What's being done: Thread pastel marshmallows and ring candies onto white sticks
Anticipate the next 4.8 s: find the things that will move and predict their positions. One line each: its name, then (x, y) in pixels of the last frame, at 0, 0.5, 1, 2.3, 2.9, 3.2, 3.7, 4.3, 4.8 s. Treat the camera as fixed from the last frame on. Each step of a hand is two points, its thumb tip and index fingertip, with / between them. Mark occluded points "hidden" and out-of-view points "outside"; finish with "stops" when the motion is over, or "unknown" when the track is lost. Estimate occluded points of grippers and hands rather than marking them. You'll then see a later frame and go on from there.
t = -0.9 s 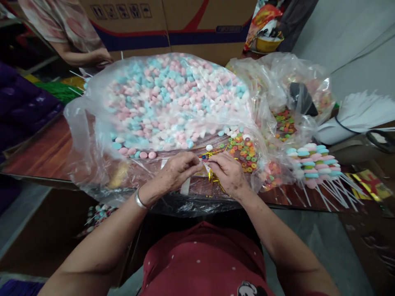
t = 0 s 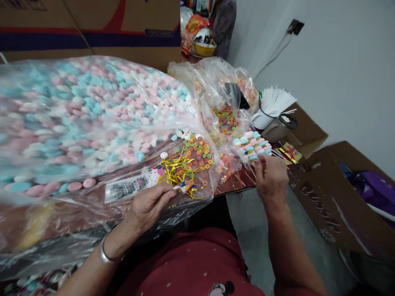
clear printed candy wrapper: (179, 189) (168, 192) (161, 194) (163, 206) (167, 206) (163, 214) (163, 205) (166, 210) (170, 226)
blue, pink and white marshmallow skewer: (252, 154) (238, 152) (195, 181) (196, 186) (194, 195) (192, 199) (194, 192) (188, 198) (187, 205)
left hand: (173, 192)/(176, 194) (166, 194)/(167, 199) (160, 196)/(161, 201) (165, 206)/(160, 212) (170, 203)/(162, 212) (170, 208)/(163, 213) (162, 205)/(154, 215) (169, 209)/(165, 214) (185, 228)/(180, 225)
right hand: (251, 163)/(251, 161) (257, 167)/(253, 163) (226, 178)/(218, 177) (225, 180)/(217, 180) (225, 186)/(217, 187) (220, 185)/(214, 186) (223, 183)/(217, 184) (213, 185)/(210, 188) (207, 183)/(209, 188)

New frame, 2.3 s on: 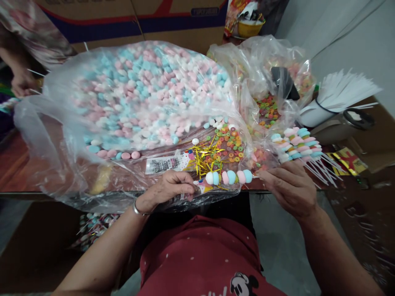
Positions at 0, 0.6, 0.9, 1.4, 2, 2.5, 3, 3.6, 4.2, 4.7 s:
clear printed candy wrapper: (197, 188) (201, 190) (196, 196) (197, 188) (198, 194) (200, 209) (199, 209) (201, 201) (196, 203) (192, 201)
blue, pink and white marshmallow skewer: (229, 178) (227, 186) (224, 190) (226, 183) (219, 187) (218, 193) (213, 195) (212, 192) (206, 193) (206, 192)
left hand: (198, 189)/(191, 194) (202, 188)/(193, 194) (202, 192)/(194, 196) (195, 188)/(186, 195) (200, 193)/(195, 197) (214, 215)/(208, 211) (216, 211)/(212, 201) (200, 192)/(199, 198) (205, 215)/(200, 209) (196, 216)/(195, 208)
right hand: (263, 178)/(255, 175) (262, 184)/(253, 183) (256, 182)/(250, 181) (260, 181)/(254, 180) (247, 180)/(242, 183) (241, 177)/(242, 183) (233, 181)/(237, 188) (234, 178)/(241, 186) (228, 176)/(230, 181) (229, 176)/(235, 182)

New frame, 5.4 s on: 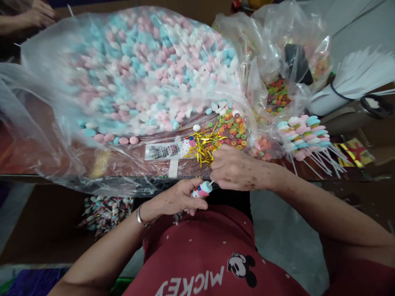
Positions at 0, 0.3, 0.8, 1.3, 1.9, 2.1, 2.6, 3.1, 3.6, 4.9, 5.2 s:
clear printed candy wrapper: (193, 198) (192, 199) (194, 195) (191, 201) (193, 189) (192, 194) (190, 202) (186, 210) (194, 183) (199, 185) (196, 183)
blue, pink and white marshmallow skewer: (201, 191) (200, 190) (197, 191) (192, 198) (194, 187) (193, 192) (192, 199) (188, 208) (196, 181) stops
left hand: (210, 207)/(206, 197) (208, 205)/(202, 195) (207, 203)/(201, 195) (200, 175)/(202, 189) (196, 170)/(197, 173) (200, 177)/(197, 182) (206, 186)/(205, 196) (211, 196)/(202, 207) (197, 179)/(196, 187) (209, 166)/(203, 166) (209, 167)/(203, 169)
right hand: (213, 180)/(223, 182) (212, 177)/(221, 180) (209, 180)/(219, 182) (204, 166)/(193, 159) (198, 173)/(200, 173) (201, 180)/(201, 171) (209, 179)/(202, 182) (210, 194)/(205, 194) (225, 156)/(221, 158) (213, 164)/(211, 174) (208, 175)/(205, 173)

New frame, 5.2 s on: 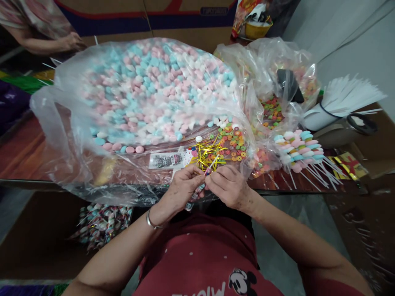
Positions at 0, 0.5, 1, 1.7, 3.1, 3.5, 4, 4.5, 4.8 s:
clear printed candy wrapper: (197, 192) (189, 207) (195, 188) (205, 157) hidden hidden hidden hidden hidden
blue, pink and white marshmallow skewer: (198, 191) (190, 207) (196, 188) (205, 157) hidden hidden hidden hidden hidden
clear printed candy wrapper: (171, 160) (171, 160) (171, 160) (171, 160) (171, 160) (171, 160) (178, 154) (198, 168) (211, 173)
left hand: (210, 176)/(204, 179) (208, 207)/(216, 204) (206, 183)/(212, 186) unknown
right hand: (209, 184)/(206, 183) (208, 203)/(208, 202) (218, 177)/(214, 181) (206, 176)/(207, 180) (193, 151)/(187, 146) (191, 154)/(189, 145) (191, 146)/(189, 148) (204, 162)/(203, 170) (214, 169)/(213, 173)

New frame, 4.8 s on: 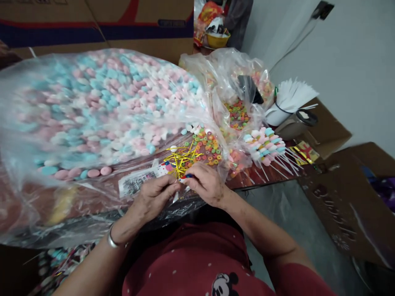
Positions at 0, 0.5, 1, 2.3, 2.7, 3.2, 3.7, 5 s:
clear printed candy wrapper: (180, 184) (193, 187) (178, 184) (168, 191) (167, 190) (170, 193) (168, 195) (164, 207)
pink and white marshmallow skewer: hidden hidden (265, 150) (201, 179) (198, 181) (197, 183) (192, 185) (186, 193)
left hand: (178, 185)/(175, 194) (186, 187)/(187, 195) (173, 187)/(174, 193) (168, 191)/(166, 198) (167, 189)/(164, 198) (168, 191)/(165, 199) (170, 194)/(164, 201) (174, 211)/(174, 210)
right hand: (185, 178)/(186, 182) (210, 173)/(205, 167) (282, 153)/(279, 160) (229, 174)/(222, 171) (228, 175)/(222, 174) (222, 175)/(218, 175) (219, 177)/(212, 178) (207, 180)/(209, 185)

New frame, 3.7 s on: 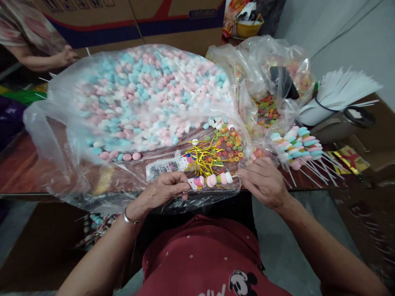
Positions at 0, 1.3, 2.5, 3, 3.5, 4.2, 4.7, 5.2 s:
clear printed candy wrapper: (193, 186) (189, 196) (196, 208) (193, 218) (189, 219) (187, 227) (189, 222) (195, 238)
pink and white marshmallow skewer: (213, 180) (206, 186) (215, 192) (212, 194) (209, 201) (207, 208) (208, 195) (211, 210)
left hand: (192, 185)/(185, 191) (194, 202)/(194, 201) (212, 209)/(207, 199) (216, 213)/(208, 202) (215, 218)/(206, 208) (213, 231)/(209, 214) (212, 214)/(209, 193) (221, 230)/(218, 201)
right hand: (242, 175)/(235, 176) (229, 177)/(230, 182) unknown

